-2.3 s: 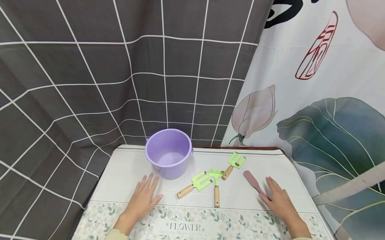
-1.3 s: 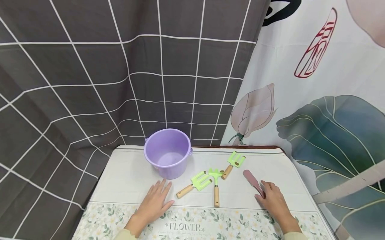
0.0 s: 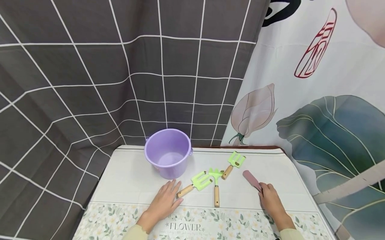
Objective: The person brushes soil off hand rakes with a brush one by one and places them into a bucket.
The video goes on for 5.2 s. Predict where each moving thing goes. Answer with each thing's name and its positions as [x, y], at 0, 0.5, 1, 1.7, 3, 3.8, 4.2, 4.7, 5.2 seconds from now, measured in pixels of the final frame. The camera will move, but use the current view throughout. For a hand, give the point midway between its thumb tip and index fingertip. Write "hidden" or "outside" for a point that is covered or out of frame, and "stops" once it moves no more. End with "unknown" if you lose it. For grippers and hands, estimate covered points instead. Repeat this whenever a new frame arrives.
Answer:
pink brush: [254, 182] [255, 182] [253, 179] [252, 177] [245, 183] [245, 183] [243, 180] [242, 175] [238, 170]
green three-pronged hand rake with wooden handle: [196, 184] [196, 184] [196, 184] [196, 184] [196, 184] [195, 182] [195, 181] [198, 181] [202, 177]
left hand: [183, 191] [187, 189] [189, 189] [191, 188] [190, 188] [188, 190] [189, 189] [196, 187] [201, 184]
right hand: [264, 189] [264, 189] [262, 185] [260, 184] [253, 190] [253, 191] [252, 188] [250, 182] [246, 177]

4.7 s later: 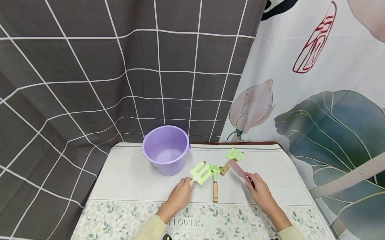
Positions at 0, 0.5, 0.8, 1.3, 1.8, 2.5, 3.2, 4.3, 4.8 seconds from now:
pink brush: [240, 171] [236, 166] [232, 164] [226, 167] [222, 168] [224, 166] [225, 163] [224, 166] [221, 168]
green three-pronged hand rake with wooden handle: [196, 177] [201, 173] [203, 170] [205, 169] [205, 167] [207, 169] stops
left hand: [194, 184] [199, 180] [201, 176] [205, 177] stops
right hand: [248, 178] [245, 173] [241, 171] [237, 172] [232, 172] [233, 171] [234, 168] [234, 170] [231, 173]

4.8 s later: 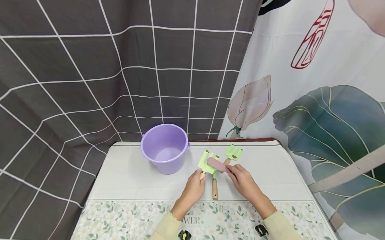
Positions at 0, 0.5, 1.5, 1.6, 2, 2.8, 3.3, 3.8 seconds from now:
pink brush: [220, 166] [223, 161] [220, 165] [220, 167] [222, 164] [228, 156] [220, 167] [223, 162]
right hand: [230, 170] [233, 166] [231, 170] [230, 172] [232, 168] [237, 160] [231, 171] [233, 166]

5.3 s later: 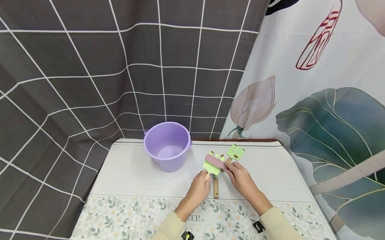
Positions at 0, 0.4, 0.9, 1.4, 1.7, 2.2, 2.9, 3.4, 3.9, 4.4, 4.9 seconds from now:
pink brush: [218, 163] [222, 159] [227, 154] [220, 161] [223, 158] [227, 154] [223, 168] [228, 161] [233, 155] [221, 167] [223, 163]
right hand: [228, 167] [231, 163] [236, 159] [230, 165] [232, 162] [236, 158] [233, 171] [238, 165] [242, 161] [231, 170] [232, 168]

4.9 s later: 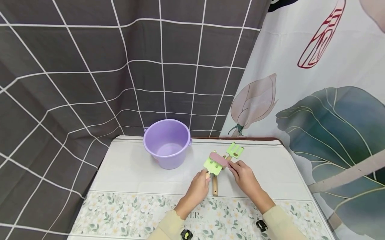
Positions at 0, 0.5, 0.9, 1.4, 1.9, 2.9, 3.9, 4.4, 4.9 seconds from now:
pink brush: [223, 161] [228, 156] [229, 159] [228, 162] [232, 156] [246, 157] [232, 164] [225, 168] [225, 167]
right hand: [232, 166] [237, 160] [239, 163] [237, 167] [240, 162] [255, 164] [243, 169] [236, 172] [235, 171]

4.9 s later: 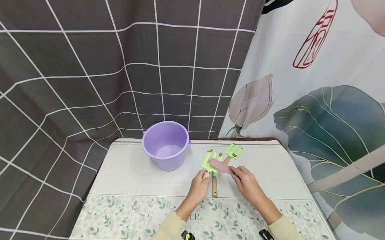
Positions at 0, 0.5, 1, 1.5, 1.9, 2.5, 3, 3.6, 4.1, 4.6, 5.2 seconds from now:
pink brush: [223, 167] [224, 167] [224, 168] [222, 170] [223, 166] [227, 159] [231, 154] [229, 162] [233, 157] [226, 161] [225, 159]
left hand: [211, 174] [211, 176] [212, 178] [215, 181] stops
right hand: [234, 172] [235, 171] [235, 172] [232, 173] [233, 170] [236, 164] [241, 159] [240, 166] [243, 163] [237, 166] [235, 163]

